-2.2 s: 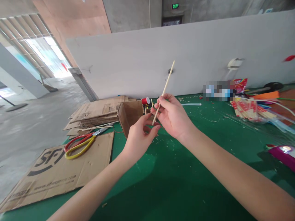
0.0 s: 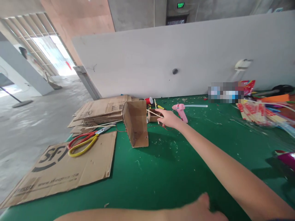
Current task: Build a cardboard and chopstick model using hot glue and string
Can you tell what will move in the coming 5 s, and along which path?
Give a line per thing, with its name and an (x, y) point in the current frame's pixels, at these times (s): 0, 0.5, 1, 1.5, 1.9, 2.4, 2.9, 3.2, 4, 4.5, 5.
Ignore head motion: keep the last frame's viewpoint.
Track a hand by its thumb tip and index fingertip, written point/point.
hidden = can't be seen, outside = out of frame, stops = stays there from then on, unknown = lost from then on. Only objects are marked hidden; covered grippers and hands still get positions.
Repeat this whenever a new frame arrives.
wooden chopstick: (155, 114) (154, 103) (158, 99) (172, 92) (158, 100) (161, 95) (166, 90) (164, 90) (151, 107) stops
small cardboard box with a chopstick through it: (153, 116) (156, 104) (162, 97) (174, 93) (162, 97) (167, 90) (171, 84) (168, 82) (160, 90) (164, 89) (167, 90)
left hand: outside (156, 117)/(160, 118) (170, 109)/(166, 116) (170, 113)/(169, 118) (168, 111)/(172, 116) (170, 118)/(173, 112) (208, 208)/(192, 197) (173, 115)/(167, 122) (164, 111)/(162, 115) (155, 111)/(151, 113) (163, 115)/(158, 109)
right hand: (159, 119)/(155, 111) (162, 111)/(164, 113) (169, 107)/(172, 110) (183, 104)/(188, 107) (172, 108)/(177, 112) (174, 103)/(180, 106) (176, 98)/(178, 99) (174, 100)/(177, 101) (170, 104)/(168, 106) (165, 106)/(166, 105) (167, 105)/(169, 105)

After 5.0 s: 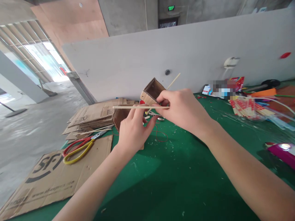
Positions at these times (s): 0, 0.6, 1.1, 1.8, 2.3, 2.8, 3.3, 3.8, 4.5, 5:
wooden chopstick: (141, 107) (139, 115) (137, 112) (173, 66) (151, 81) (139, 110) (138, 116) (266, 31) (185, 72) (165, 84)
small cardboard box with a chopstick through it: (153, 93) (154, 97) (148, 95) (160, 79) (145, 94) (144, 98) (142, 99) (167, 121) (160, 120) (159, 121)
left hand: (154, 116)/(149, 111) (146, 114)/(149, 114) (151, 110)/(150, 110) (144, 107)/(142, 111) unknown
right hand: (156, 106)/(158, 106) (153, 109)/(158, 109) (153, 106)/(155, 107) (155, 95)/(160, 90) (151, 108)/(150, 101) (159, 106)/(154, 103) (154, 110)/(150, 105) (237, 8)/(184, 76) (169, 76)/(167, 103) (153, 90)/(158, 109)

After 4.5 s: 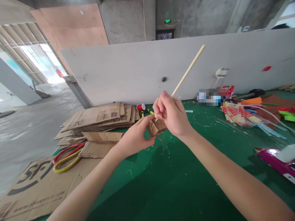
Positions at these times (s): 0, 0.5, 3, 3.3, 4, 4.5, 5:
wooden chopstick: (180, 84) (161, 93) (160, 111) (166, 117) (160, 121) (160, 126) (158, 125)
small cardboard box with a chopstick through it: (157, 126) (156, 127) (143, 122) (156, 132) (154, 128) stops
left hand: (153, 138)/(157, 118) (156, 138)/(156, 117) (134, 116)/(141, 114) (150, 134)/(152, 124) (153, 134)/(152, 123) (155, 134)/(153, 125) (154, 133)/(147, 117)
right hand: (165, 87)/(163, 111) (150, 98)/(155, 116) (175, 108)/(182, 116) (174, 114)/(178, 114) (155, 113)/(158, 116) (153, 117)/(159, 121) (155, 114)/(153, 105)

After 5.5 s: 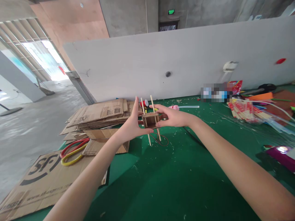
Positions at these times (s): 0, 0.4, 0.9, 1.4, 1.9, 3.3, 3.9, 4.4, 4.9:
wooden chopstick: (156, 118) (156, 118) (156, 118) (149, 125) (156, 136) (155, 127) (156, 122) (158, 124) (149, 121)
small cardboard box with a chopstick through it: (151, 120) (151, 119) (150, 123) (142, 129) (150, 137) (150, 131) (151, 129) (153, 132) (145, 127)
left hand: (153, 131)/(137, 97) (149, 128)/(145, 102) (152, 127)/(151, 120) (137, 104)/(138, 116) (142, 104)/(141, 123) (156, 133)/(150, 122) (158, 132)/(156, 117) (156, 129)/(158, 119) (149, 114)/(148, 116)
right hand: (155, 126)/(148, 107) (157, 128)/(153, 115) (156, 130)/(156, 121) (145, 120)/(147, 122) (154, 101)/(161, 116) (156, 106)/(157, 112) (153, 111)/(154, 112) (153, 116)/(153, 117) (247, 48)/(236, 42)

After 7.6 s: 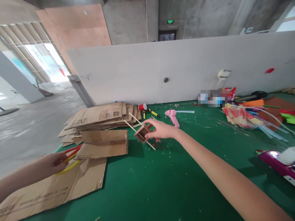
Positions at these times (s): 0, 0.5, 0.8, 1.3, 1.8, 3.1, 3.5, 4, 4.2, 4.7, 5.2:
wooden chopstick: (142, 127) (138, 121) (141, 138) (137, 143) (157, 112) (155, 115) (148, 112) (155, 109) (155, 109) (154, 109) (149, 111)
small cardboard box with a chopstick through it: (143, 133) (147, 123) (147, 132) (143, 134) (162, 109) (143, 123) (141, 121) (150, 117) (150, 118) (150, 117) (142, 124)
scissors with red and yellow handles: hidden hidden hidden (124, 131) (133, 140) (142, 159) stops
right hand: (145, 137)/(142, 124) (148, 130)/(145, 116) (152, 136)/(147, 126) (142, 146)/(134, 128) (162, 113)/(157, 106) (151, 119)/(152, 113) (152, 114)/(149, 110) (162, 102)/(158, 106) (161, 103)/(158, 106) (161, 102)/(158, 106) (152, 104)/(148, 110)

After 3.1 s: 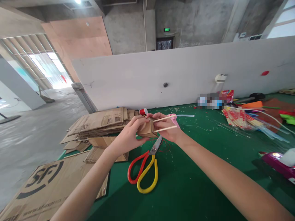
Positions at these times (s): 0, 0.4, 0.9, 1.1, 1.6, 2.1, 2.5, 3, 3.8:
wooden chopstick: (157, 120) (150, 117) (157, 114) (156, 115) (156, 114) (151, 117) (151, 117) (149, 113) (149, 116)
small cardboard box with a chopstick through it: (146, 128) (144, 126) (153, 122) (152, 122) (152, 122) (145, 129) (147, 128) (146, 126) (146, 125)
left hand: (147, 136)/(149, 120) (146, 135)/(145, 117) (143, 132)/(140, 122) (143, 133)/(141, 124) (142, 134)/(141, 124) (149, 136)/(144, 115) (150, 136)/(145, 116) (149, 133)/(145, 113) (144, 132)/(142, 114)
right hand: (154, 124)/(154, 118) (154, 119)/(151, 116) (163, 108)/(159, 111) (162, 108)/(159, 112) (162, 107)/(160, 111) (154, 110)/(150, 115) (152, 112)/(147, 115) (154, 109)/(148, 111) (155, 110)/(150, 113)

